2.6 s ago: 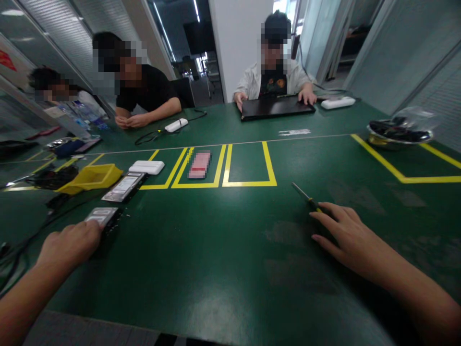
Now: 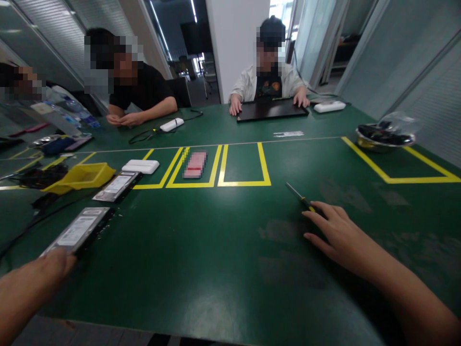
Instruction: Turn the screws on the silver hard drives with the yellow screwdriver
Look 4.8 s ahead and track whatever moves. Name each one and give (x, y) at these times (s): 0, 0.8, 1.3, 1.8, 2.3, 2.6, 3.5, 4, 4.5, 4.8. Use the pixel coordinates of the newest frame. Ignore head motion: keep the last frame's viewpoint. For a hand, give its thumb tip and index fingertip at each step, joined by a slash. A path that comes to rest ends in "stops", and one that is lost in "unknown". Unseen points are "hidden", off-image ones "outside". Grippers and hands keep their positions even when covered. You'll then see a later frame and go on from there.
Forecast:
silver hard drive: (116, 186) (116, 186) (115, 178) (115, 170) (196, 215) (213, 222) (244, 236) (251, 236) stops
right hand: (308, 232)/(303, 213) (310, 230)/(305, 213) (310, 226)/(305, 209) (310, 227)/(305, 210) (309, 229)/(304, 211) (308, 228)/(303, 211) (307, 227)/(305, 212) (269, 258)/(262, 225) (245, 275)/(239, 230) (248, 276)/(239, 231)

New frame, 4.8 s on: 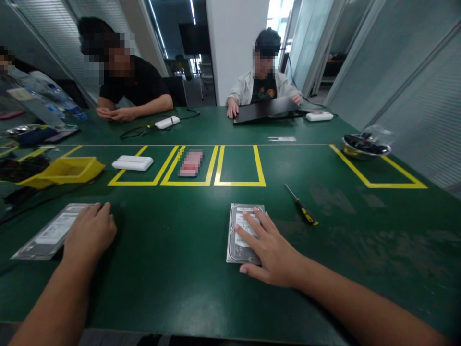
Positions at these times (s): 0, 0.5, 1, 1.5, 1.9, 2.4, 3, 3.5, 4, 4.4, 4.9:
left hand: (116, 217)/(107, 206) (113, 215)/(112, 212) (108, 213)/(106, 214) (202, 197)/(201, 210) (221, 195)/(221, 195) (220, 195)/(220, 197) (228, 199)/(228, 199) (229, 204)/(232, 205) stops

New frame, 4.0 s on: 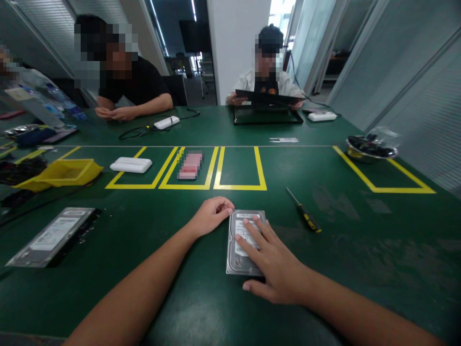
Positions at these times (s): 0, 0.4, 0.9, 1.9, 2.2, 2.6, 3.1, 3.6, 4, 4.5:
yellow and black screwdriver: (304, 212) (304, 212) (304, 212) (304, 212) (304, 212) (302, 211) (302, 207) (285, 197) (288, 181) (268, 181)
left hand: (232, 210)/(234, 211) (233, 210)/(232, 211) (233, 210)/(232, 211) (231, 210)/(234, 209) (234, 215)/(234, 209) (236, 216)/(235, 209) (242, 224)/(237, 214) (241, 225)/(238, 215) (242, 227)/(237, 216) (234, 216)/(234, 210)

